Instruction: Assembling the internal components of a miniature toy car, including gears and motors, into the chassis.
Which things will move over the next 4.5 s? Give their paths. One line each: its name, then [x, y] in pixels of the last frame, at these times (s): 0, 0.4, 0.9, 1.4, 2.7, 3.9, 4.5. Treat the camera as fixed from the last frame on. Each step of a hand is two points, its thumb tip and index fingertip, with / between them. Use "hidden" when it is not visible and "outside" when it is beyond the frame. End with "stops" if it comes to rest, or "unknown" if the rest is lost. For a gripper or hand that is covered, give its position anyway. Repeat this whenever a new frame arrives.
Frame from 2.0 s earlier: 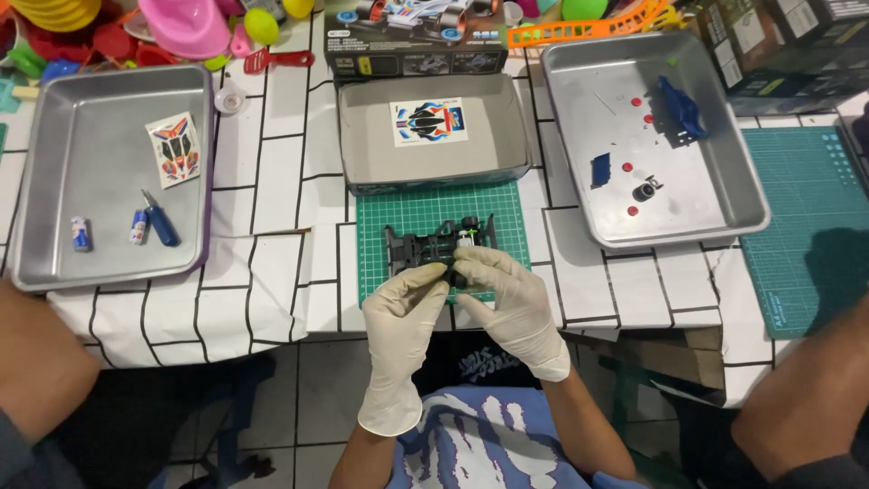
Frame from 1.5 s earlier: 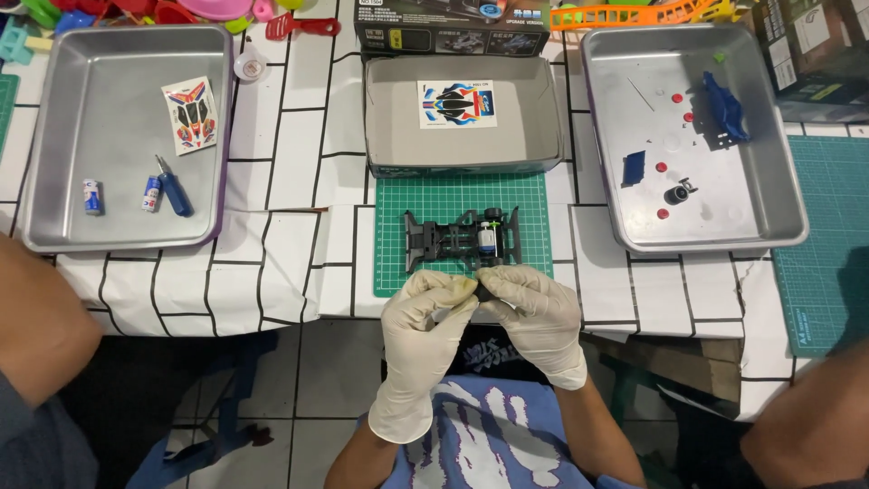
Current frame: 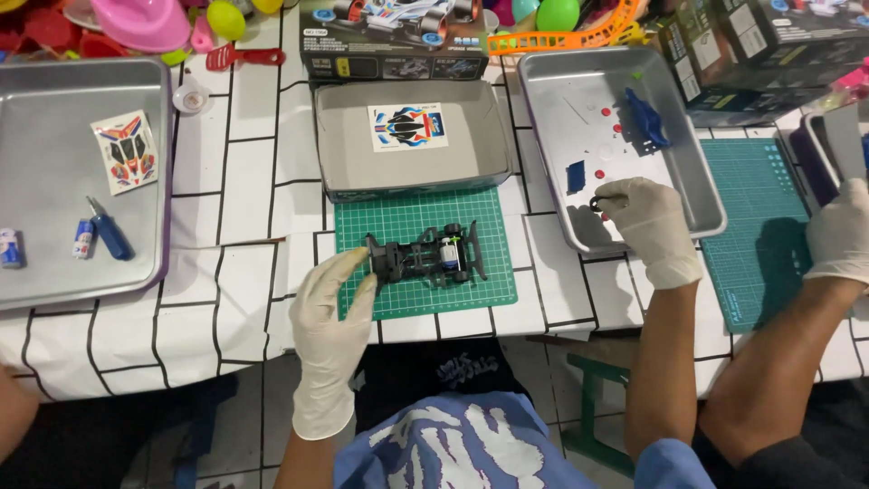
black toy wheel: [597, 204] [581, 195] stops
black toy wheel: [618, 194] [618, 194] [627, 186] hidden hidden [422, 266] [418, 274]
thin metal axle: [577, 113] [577, 113] [577, 113] [577, 113] [617, 149] hidden hidden
left hand: [373, 279]/[362, 251] [360, 273]/[349, 248] [357, 272]/[345, 246] [358, 275]/[345, 251] [419, 289]/[420, 263] [430, 276]/[421, 263] [430, 281]/[418, 266]
right hand: [603, 204]/[598, 193] [644, 183]/[634, 169] [615, 193]/[625, 187] [610, 117]/[604, 126] [592, 168]/[579, 174] [452, 284]/[446, 275] [444, 300]/[436, 299]

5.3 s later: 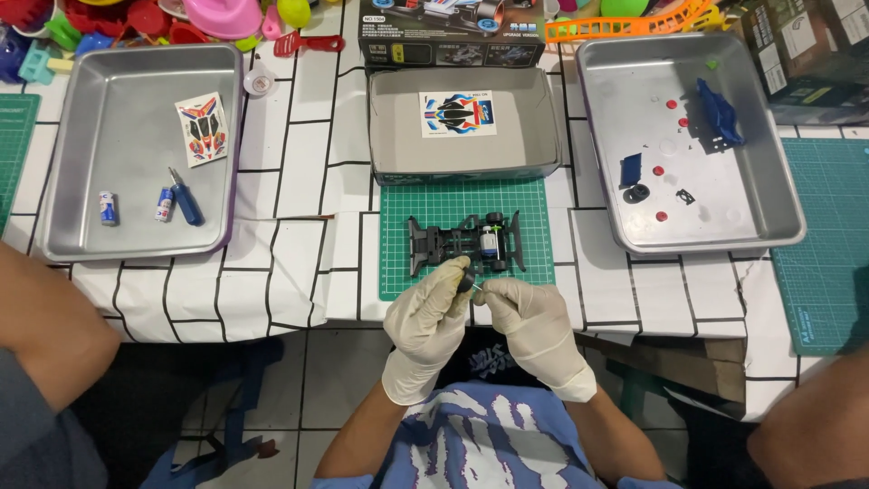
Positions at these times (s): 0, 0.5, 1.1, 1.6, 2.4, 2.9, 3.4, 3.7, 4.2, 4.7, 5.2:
black toy car chassis: [464, 243] [464, 243] [464, 243] [475, 246] [474, 244] [481, 257] [482, 258] [480, 259] [481, 259] [481, 259] [490, 259]
black toy wheel: [463, 281] [414, 300] [488, 323] [475, 321] [494, 290] [527, 267] [526, 254] [525, 249] [525, 250] [525, 248] [530, 241]
thin metal axle: [474, 284] [476, 292] [479, 301] [463, 286] hidden hidden hidden hidden hidden hidden hidden
left hand: [467, 280]/[462, 273] [424, 304]/[414, 311] [440, 294]/[424, 230] [446, 286]/[432, 240] [485, 311]/[440, 248] [503, 279]/[490, 259] [528, 262]/[507, 259] [529, 258]/[507, 263] [527, 258]/[505, 264] [520, 253]/[499, 260] [535, 264]/[517, 250]
right hand: [490, 290]/[479, 302] [505, 307]/[505, 272] [486, 327]/[482, 307] [470, 326]/[469, 314] [489, 292]/[491, 270] [528, 268]/[529, 249] [526, 257]/[535, 240] [524, 254]/[535, 240] [523, 253]/[536, 240] [525, 247]/[532, 236] [530, 244]/[529, 234]

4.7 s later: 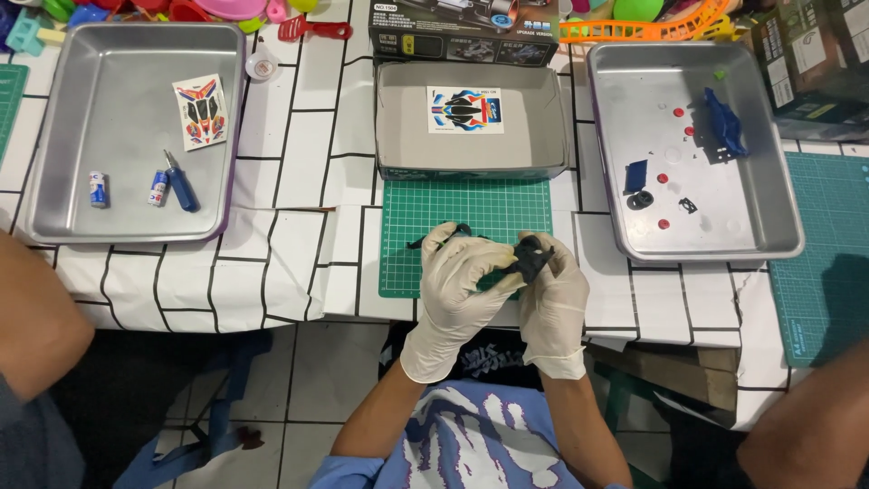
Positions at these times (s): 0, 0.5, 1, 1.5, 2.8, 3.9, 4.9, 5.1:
black toy car chassis: [486, 255] [495, 256] [500, 253] [528, 251] [521, 227] [516, 228] stops
black toy wheel: [530, 246] [536, 239] [536, 231] [544, 226] [527, 188] [528, 185] [524, 192] [528, 194]
left hand: [529, 251]/[508, 257] [542, 263]/[525, 248] [527, 261]/[524, 245] [538, 264]/[522, 246] [533, 231]/[531, 209] [527, 226]/[527, 207] stops
right hand: [529, 245]/[537, 234] [536, 243]/[535, 232] [539, 234]/[538, 228] [540, 234]/[539, 227] [524, 199]/[519, 184] [523, 186]/[523, 181] [523, 195]/[521, 192] [544, 192]/[522, 187]

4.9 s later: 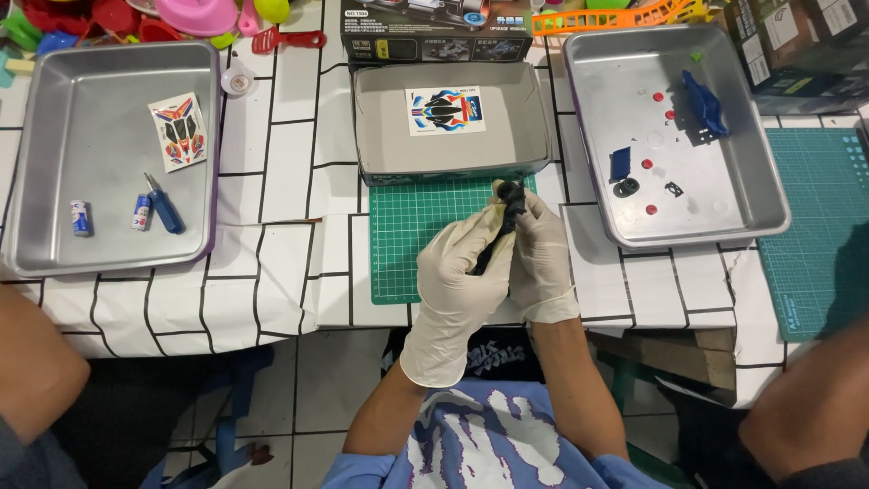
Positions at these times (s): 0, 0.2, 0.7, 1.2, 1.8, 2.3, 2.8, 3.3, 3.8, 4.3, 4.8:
black toy car chassis: [497, 232] [501, 233] [511, 228] [460, 211] [450, 222] [465, 231] [461, 234] [455, 234] [455, 231] [440, 218] [439, 233]
black toy wheel: [626, 187] [626, 187] [626, 187] [634, 184] [642, 180] [483, 183] [476, 185] [471, 186] [469, 187] [442, 183] [429, 201]
black toy wheel: [508, 192] [512, 193] [495, 190] [433, 179] [409, 194] [420, 214] [419, 221] [417, 222] [419, 223] [426, 236] [430, 247]
left hand: [511, 230]/[505, 214] [511, 230]/[505, 213] [492, 241]/[468, 174] [467, 212]/[432, 158] [414, 194]/[407, 186] [420, 222]/[425, 212] [420, 224]/[428, 214] [421, 227]/[427, 215] [426, 231]/[429, 216] [424, 230]/[425, 217] [414, 235]/[414, 229]
right hand: [506, 195]/[504, 192] [527, 191]/[505, 186] [493, 194]/[488, 171] [588, 179]/[583, 171] [636, 183]/[642, 183] [490, 189]/[486, 175] [480, 192]/[475, 181] [474, 193]/[470, 182] [466, 194]/[465, 181] [425, 258]/[447, 168] [426, 276]/[426, 193]

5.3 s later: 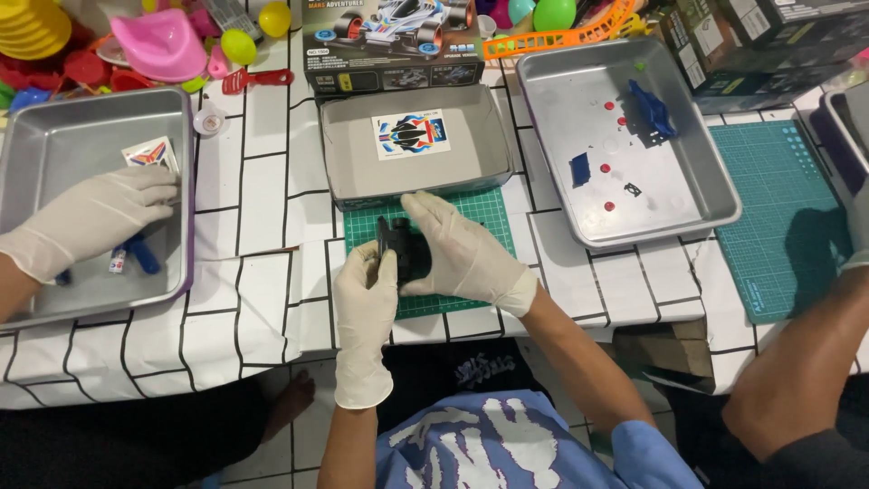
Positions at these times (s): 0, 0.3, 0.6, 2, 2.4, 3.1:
black toy car chassis: [414, 250] [440, 255] stops
blue toy car body shell: [650, 109] [650, 109] [652, 107] [416, 244] [411, 257] [405, 274]
small blue spoiler: [580, 168] [580, 168] [580, 168] [579, 154] [480, 257] [474, 274]
left hand: [392, 252]/[388, 242] [403, 268]/[380, 259] [406, 264]/[383, 243] [419, 254]/[397, 224] [424, 257]/[414, 230] [436, 279]/[414, 275]
right hand: [407, 292]/[405, 202] [599, 165]/[606, 145] [649, 137]/[668, 125] [586, 162]/[581, 154] [472, 269]/[466, 223] [475, 268]/[488, 228]

